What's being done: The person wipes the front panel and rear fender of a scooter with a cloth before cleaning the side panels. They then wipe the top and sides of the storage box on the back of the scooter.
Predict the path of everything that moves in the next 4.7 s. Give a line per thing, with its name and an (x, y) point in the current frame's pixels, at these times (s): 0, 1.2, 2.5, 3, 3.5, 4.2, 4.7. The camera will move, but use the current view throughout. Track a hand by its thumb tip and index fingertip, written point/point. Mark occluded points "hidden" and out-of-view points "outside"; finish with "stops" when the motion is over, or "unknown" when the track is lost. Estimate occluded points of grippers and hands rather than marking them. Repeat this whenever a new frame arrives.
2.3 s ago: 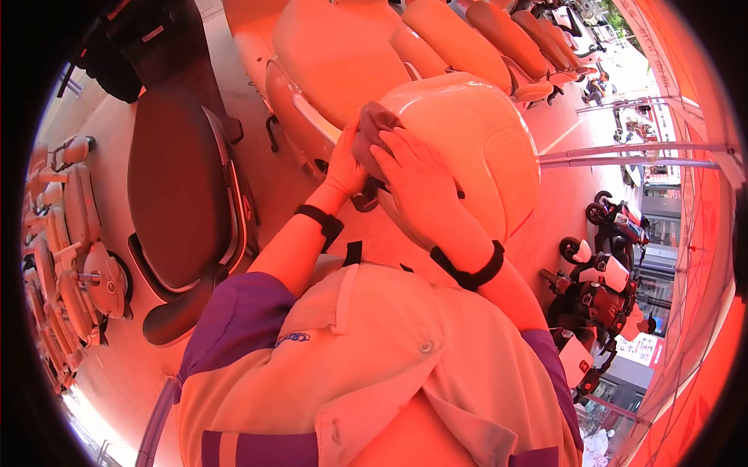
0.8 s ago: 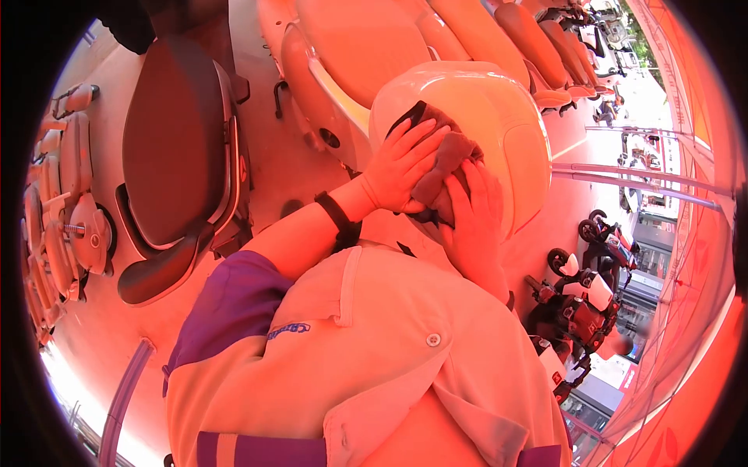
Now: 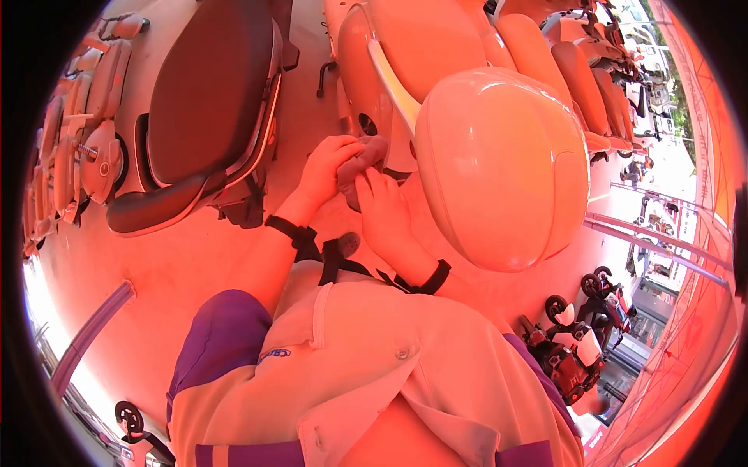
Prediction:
dark gray cleaning cloth: (361, 163) (363, 134) (395, 116) (398, 114) (386, 146) (378, 139) (377, 140)
left hand: (357, 164)/(364, 148) (359, 126)/(357, 110) (387, 128)/(398, 110) (392, 125)/(396, 104) (384, 160)/(385, 139) (372, 155)/(369, 138) (373, 155)/(372, 138)
right hand: (368, 203)/(362, 172) (372, 163)/(371, 140) (405, 150)/(405, 133) (404, 141)/(408, 124) (398, 167)/(396, 154) (388, 159)/(380, 147) (389, 159)/(381, 147)

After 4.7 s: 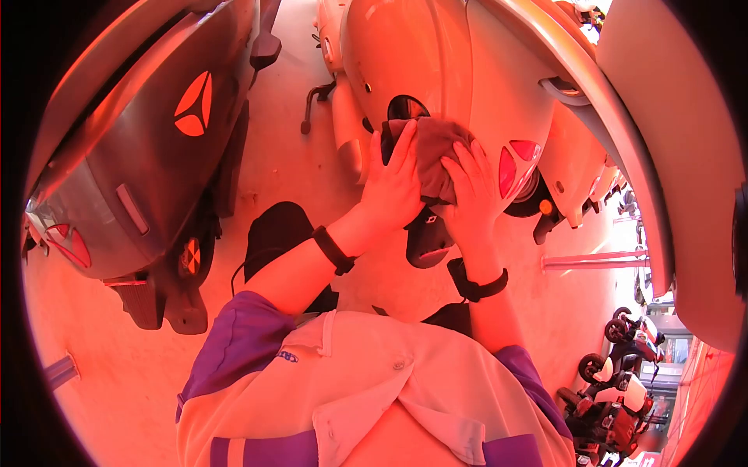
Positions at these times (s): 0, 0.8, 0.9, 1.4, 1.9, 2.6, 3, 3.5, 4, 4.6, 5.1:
dark gray cleaning cloth: (429, 154) (427, 170) (425, 172) (427, 180) (434, 129) (407, 121) (443, 130) (453, 110) (447, 63) (402, 157) (372, 158)
left hand: (415, 193)/(416, 154) (406, 196)/(406, 157) (408, 198)/(407, 161) (416, 202)/(413, 177) (417, 151)/(414, 113) (403, 147)/(382, 95) (438, 161)/(433, 103) (442, 133)/(444, 68) (440, 85)/(450, 30) (410, 181)/(390, 132) (368, 165)/(366, 134)
right hand: (455, 193)/(445, 161) (445, 211)/(434, 182) (445, 212)/(434, 184) (445, 212)/(437, 188) (447, 173)/(443, 139) (436, 165)/(426, 130) (460, 175)/(464, 135) (455, 154)/(477, 109) (458, 113)/(475, 64) (423, 192)/(412, 168) (386, 187)/(378, 163)

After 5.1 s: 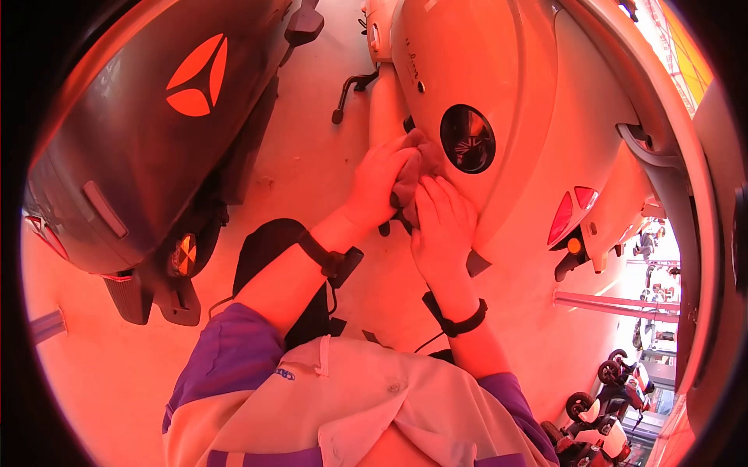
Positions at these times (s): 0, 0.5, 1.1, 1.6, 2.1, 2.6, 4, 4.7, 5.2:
dark gray cleaning cloth: (413, 173) (391, 157) (389, 162) (391, 163) (392, 150) (389, 93) (384, 176) (392, 129) (391, 160)
left hand: (405, 178)/(410, 142) (374, 170)/(391, 141) (385, 182)/(403, 152) (380, 177)/(397, 150) (395, 145)/(397, 122) (399, 102)/(402, 97) (370, 163)/(378, 161) (385, 121)/(389, 105) (374, 147)/(370, 141)
right hand: (423, 210)/(420, 181) (386, 186)/(397, 161) (387, 196)/(399, 173) (389, 200)/(397, 172) (392, 187)/(404, 152) (377, 137)/(392, 108) (379, 198)/(371, 176) (386, 158)/(389, 128) (382, 178)/(386, 152)

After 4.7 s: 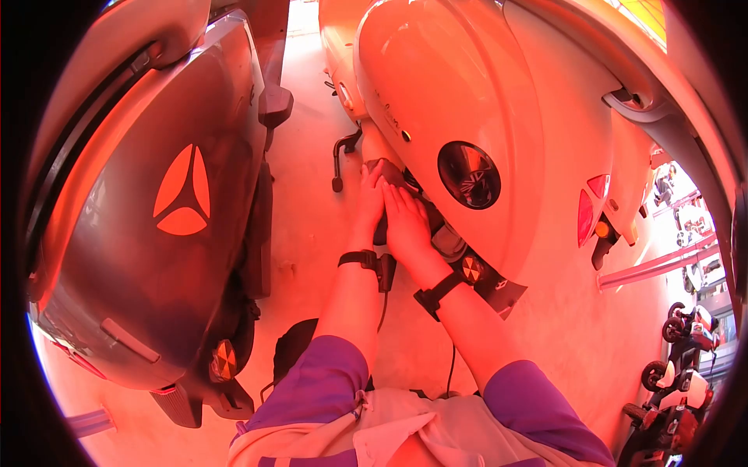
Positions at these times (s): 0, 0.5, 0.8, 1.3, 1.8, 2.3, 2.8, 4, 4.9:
dark gray cleaning cloth: (392, 183) (401, 215) (415, 250) (539, 248) (538, 197) (540, 248) (540, 251) (483, 306) (479, 298)
left hand: (382, 177)/(381, 161) (380, 206)/(374, 201) (415, 196)/(411, 180) (520, 252)/(543, 223) (521, 211)/(538, 164) (519, 244)/(544, 210) (524, 249)/(543, 224) (465, 294)/(482, 279) (462, 297)/(484, 277)
right hand: (395, 214)/(388, 184) (397, 236)/(393, 209) (433, 285)/(428, 243) (542, 270)/(551, 246) (552, 223)/(565, 188) (552, 260)/(565, 224) (547, 261)/(558, 227) (483, 336)/(492, 310) (478, 332)/(481, 307)

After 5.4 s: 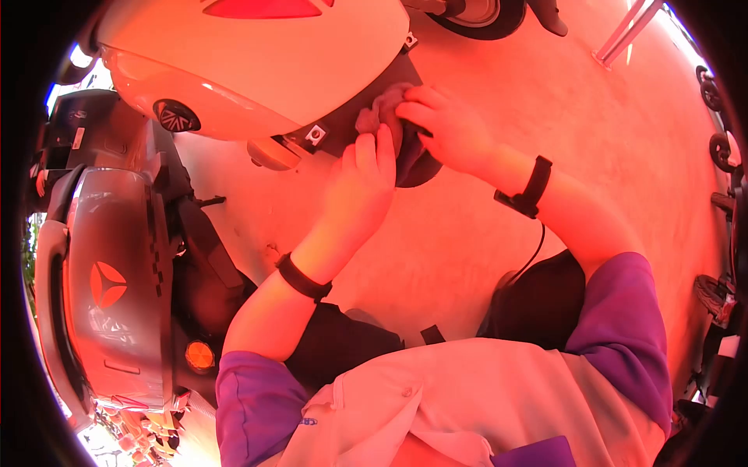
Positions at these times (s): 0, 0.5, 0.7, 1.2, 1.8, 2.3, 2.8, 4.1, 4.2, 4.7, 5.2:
dark gray cleaning cloth: (395, 126) (431, 169) (456, 145) (441, 162) (407, 162) (399, 179) (403, 100) (368, 137) (361, 141) (350, 168) (336, 170)
left hand: (378, 166)/(379, 132) (418, 200)/(425, 171) (441, 178)/(442, 163) (435, 189)/(432, 175) (423, 191)/(420, 177) (367, 204)/(371, 193) (387, 131)/(402, 92) (354, 188)/(349, 173) (347, 178)/(342, 162) (345, 199)/(332, 182) (326, 193)/(318, 182)
right hand: (422, 132)/(397, 118) (449, 160)/(438, 158) (471, 136)/(459, 127) (449, 161)/(430, 157) (425, 161)/(412, 159) (409, 177)/(390, 172) (428, 96)/(416, 69) (398, 133)/(373, 111) (384, 137)/(357, 115) (369, 173)/(344, 162) (356, 184)/(330, 168)

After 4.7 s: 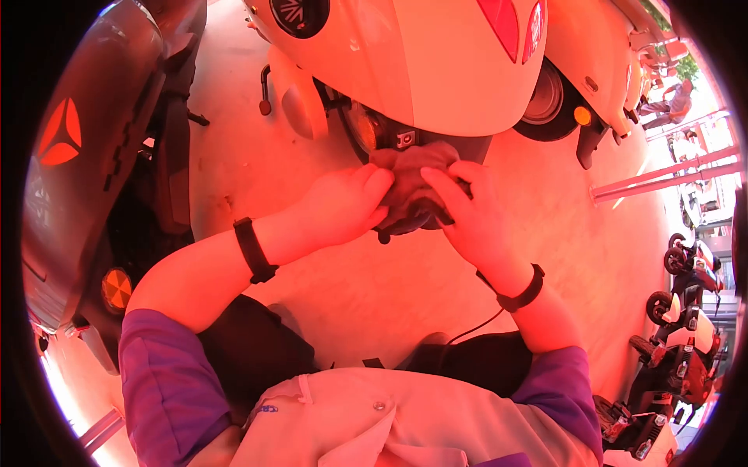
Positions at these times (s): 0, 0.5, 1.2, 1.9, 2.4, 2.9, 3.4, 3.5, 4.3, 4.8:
dark gray cleaning cloth: (411, 187) (396, 179) (321, 69) hidden hidden hidden hidden hidden hidden hidden
left hand: (380, 209)/(379, 187) (366, 192)/(363, 177) (308, 86)/(303, 66) unknown
right hand: (428, 204)/(423, 182) (407, 204)/(403, 178) (371, 98)/(331, 51) unknown

